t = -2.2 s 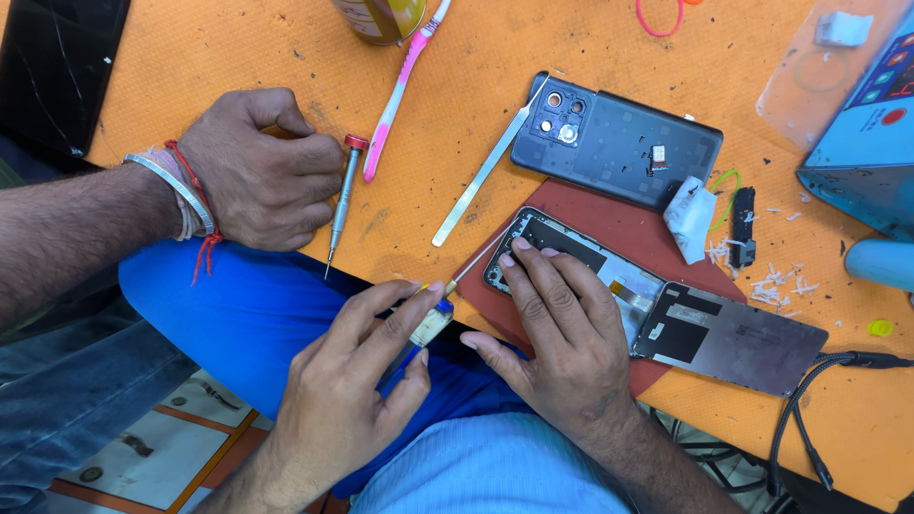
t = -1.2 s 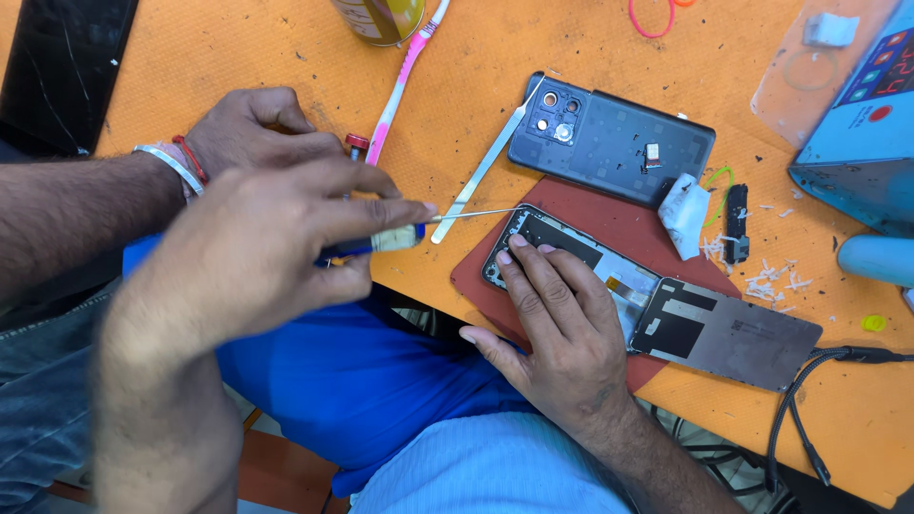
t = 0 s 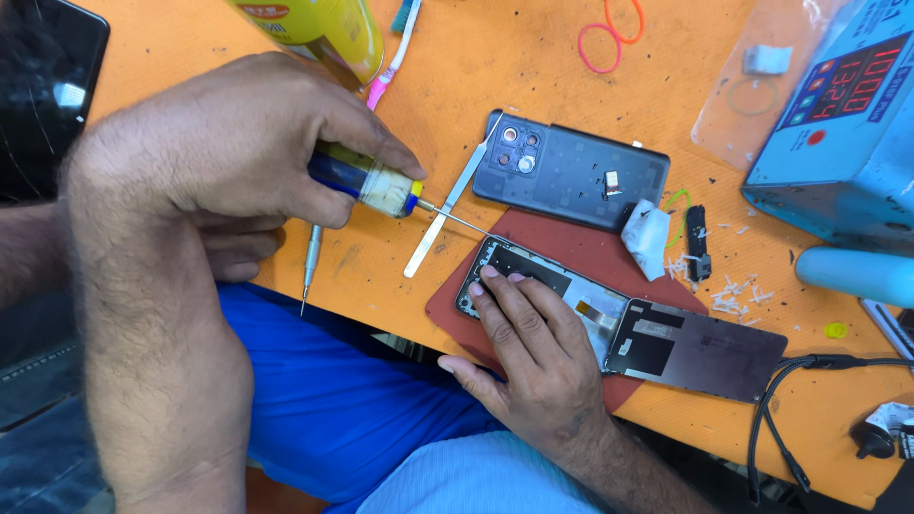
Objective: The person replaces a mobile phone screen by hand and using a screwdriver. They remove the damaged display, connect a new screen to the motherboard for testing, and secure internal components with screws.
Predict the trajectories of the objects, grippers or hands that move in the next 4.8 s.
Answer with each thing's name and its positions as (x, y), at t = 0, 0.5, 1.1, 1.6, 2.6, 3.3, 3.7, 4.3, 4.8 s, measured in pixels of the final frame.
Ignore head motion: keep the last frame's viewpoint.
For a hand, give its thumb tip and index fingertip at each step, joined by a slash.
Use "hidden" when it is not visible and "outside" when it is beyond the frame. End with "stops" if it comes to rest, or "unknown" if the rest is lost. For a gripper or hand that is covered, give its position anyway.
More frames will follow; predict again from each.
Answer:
yellow and blue rotary glue remover tool: (366, 184) (399, 193) (439, 211) (466, 226) (404, 212) (479, 239) (454, 238) (377, 401) (415, 466)
left hand: (345, 217)/(411, 167) (370, 223)/(434, 175) (414, 243)/(475, 191) (436, 250)/(500, 205) (379, 242)/(436, 194) (456, 270)/(512, 219) (422, 266)/(484, 217) (353, 454)/(421, 390) outside/(459, 476)

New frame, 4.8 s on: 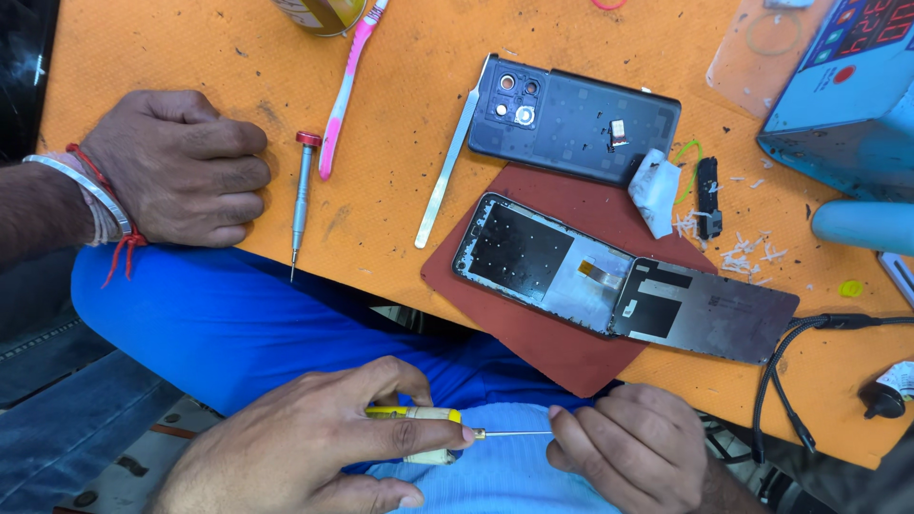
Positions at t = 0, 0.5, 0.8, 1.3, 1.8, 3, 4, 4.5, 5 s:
yellow and blue rotary glue remover tool: (414, 433) (359, 355) (359, 317) (360, 291) (416, 299) (451, 371) (451, 397) (552, 414) (768, 436)
left hand: (410, 505)/(460, 442) (353, 411)/(402, 349) (340, 363)/(392, 307) (331, 326)/(396, 270) (387, 329)/(451, 283) (428, 421)/(487, 371) (433, 448)/(473, 390) (546, 462)/(567, 394) outside/(769, 390)
right hand: (554, 410)/(566, 405) (565, 412)/(571, 391) (527, 418)/(519, 399) (538, 398)/(545, 387) (590, 369)/(609, 367) (554, 403)/(582, 368) (651, 416)/(656, 419) (612, 482)/(610, 378) (831, 486)/(744, 397)

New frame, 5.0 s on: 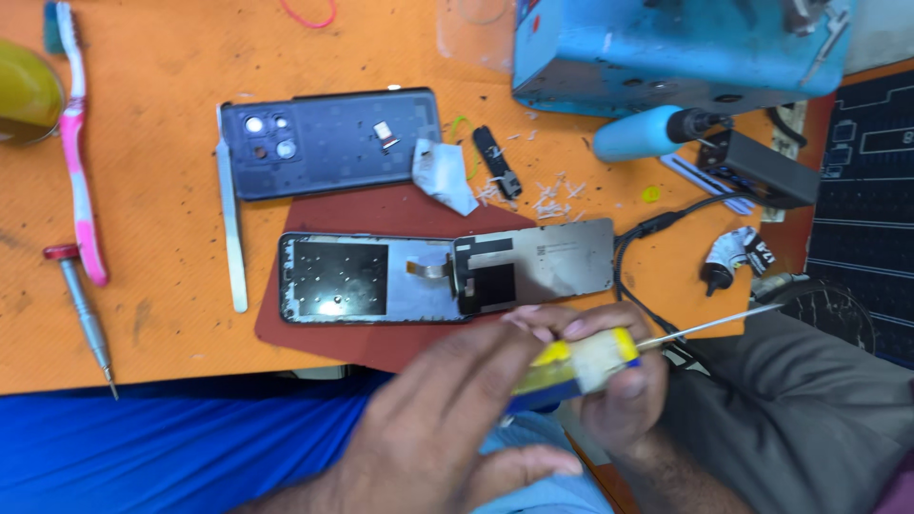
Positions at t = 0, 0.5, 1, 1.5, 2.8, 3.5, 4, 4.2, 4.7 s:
yellow and blue rotary glue remover tool: (577, 368) (684, 336) (676, 330) (712, 349) (552, 348) (518, 369) (425, 416) (395, 450) (411, 462)
phone display panel: (534, 266) (586, 261) (595, 270) (527, 297) (236, 263) (235, 275) stops
left hand: (564, 467)/(534, 338) (541, 291)/(564, 219) (560, 290)/(582, 221) (478, 368)/(488, 201) (135, 298)/(79, 211) (284, 393)/(183, 306) (425, 472)/(407, 368) (414, 478)/(407, 379) (405, 503)/(399, 397)
right hand: (641, 387)/(576, 334) (783, 304)/(702, 295) (773, 299)/(699, 294) (825, 335)/(735, 317) (606, 295)/(564, 299) (574, 333)/(535, 321) (483, 384)/(452, 351) (487, 358)/(476, 354) (462, 347)/(471, 269)

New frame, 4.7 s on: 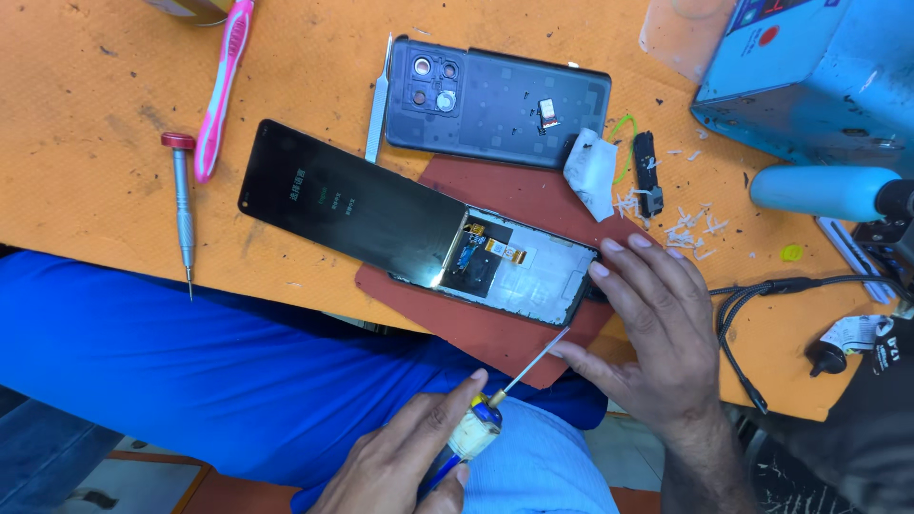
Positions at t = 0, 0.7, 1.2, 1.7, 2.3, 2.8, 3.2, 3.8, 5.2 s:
yellow and blue rotary glue remover tool: (466, 440) (452, 438) (382, 373) (356, 340) (378, 321) (413, 323) (435, 333) (436, 371) (493, 401)
left hand: (449, 476)/(469, 371) (439, 471)/(453, 377) (375, 419)/(407, 344) (326, 397)/(378, 316) (347, 353)/(411, 291) (388, 360)/(449, 304) (409, 367)/(472, 304) (419, 424)/(465, 347) (496, 433)/(495, 360)
right hand: (554, 344)/(601, 268) (549, 332)/(601, 258) (505, 325)/(564, 259) (491, 312)/(564, 254) (500, 314)/(577, 250) (541, 324)/(611, 266) (543, 325)/(611, 271) (560, 329)/(624, 273) (562, 313)/(626, 245)

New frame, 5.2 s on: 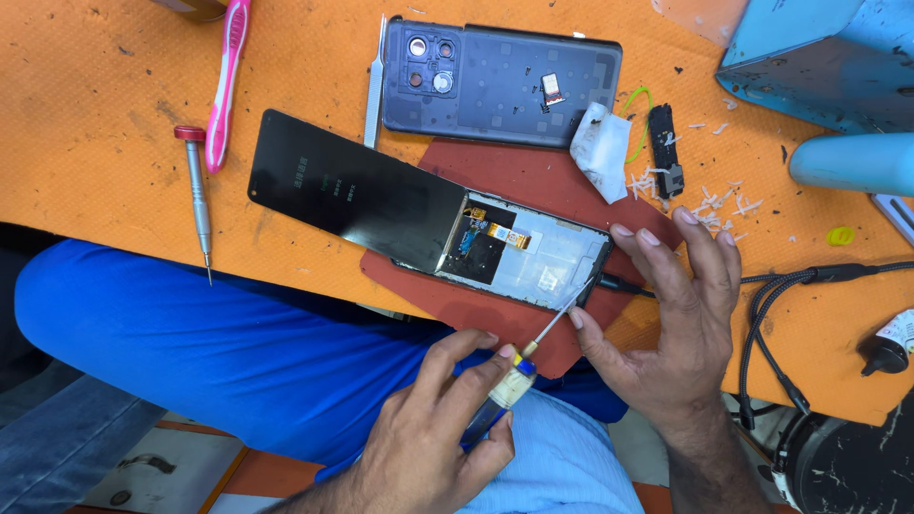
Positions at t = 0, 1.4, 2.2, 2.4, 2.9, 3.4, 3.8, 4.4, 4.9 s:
yellow and blue rotary glue remover tool: (501, 395) (501, 384) (509, 378) (507, 380) (509, 377) (513, 373) stops
left hand: (504, 428)/(504, 354) (505, 414)/(504, 346) (511, 406)/(507, 339) (512, 407)/(506, 340) (511, 406)/(510, 337) (514, 400)/(511, 334) (519, 398)/(513, 331) (517, 397)/(514, 328) (512, 396)/(508, 329)
right hand: (576, 307)/(642, 237) (579, 299)/(652, 232) (581, 293)/(655, 226) (582, 295)/(655, 226) (581, 290)/(654, 223) (581, 287)/(658, 224) (583, 280)/(660, 223) (582, 277)/(658, 219) (580, 272)/(656, 216)

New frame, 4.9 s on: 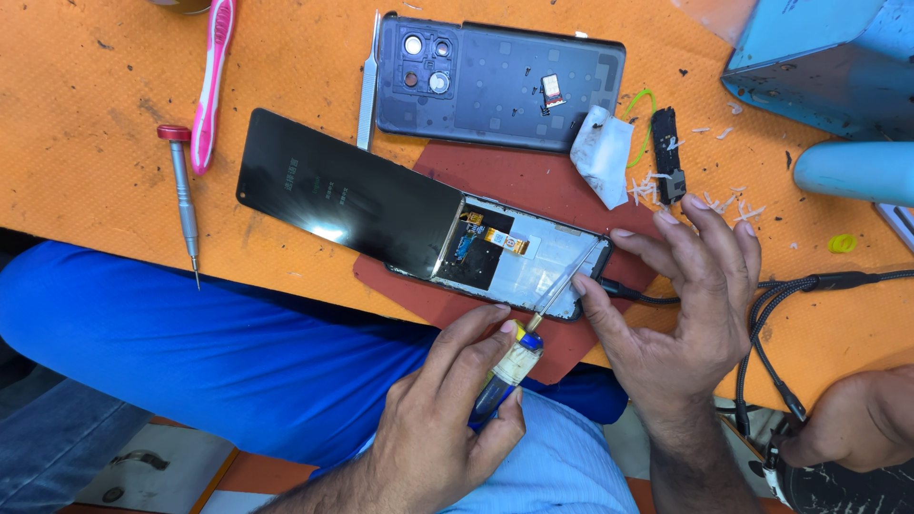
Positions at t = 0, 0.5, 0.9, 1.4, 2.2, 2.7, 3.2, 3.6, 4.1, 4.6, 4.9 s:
yellow and blue rotary glue remover tool: (508, 370) (503, 369) (500, 369) (486, 390) (525, 447) (497, 454) (333, 352) (330, 249) (325, 187) (354, 149) (377, 150)
left hand: (511, 399)/(507, 331) (507, 398)/(500, 328) (507, 396)/(495, 327) (500, 419)/(496, 346) (539, 499)/(542, 408) (507, 499)/(519, 419) (331, 394)/(389, 317) (301, 289)/(388, 215) (285, 224)/(383, 157) (326, 201)/(424, 133) (349, 196)/(440, 141)
right hand: (581, 272)/(659, 216) (575, 269)/(659, 211) (571, 268)/(663, 209) (576, 297)/(668, 229) (708, 353)/(668, 363) (898, 299)/(845, 311) (829, 285)/(816, 293) (597, 312)/(585, 297) (559, 322)/(534, 291) stops

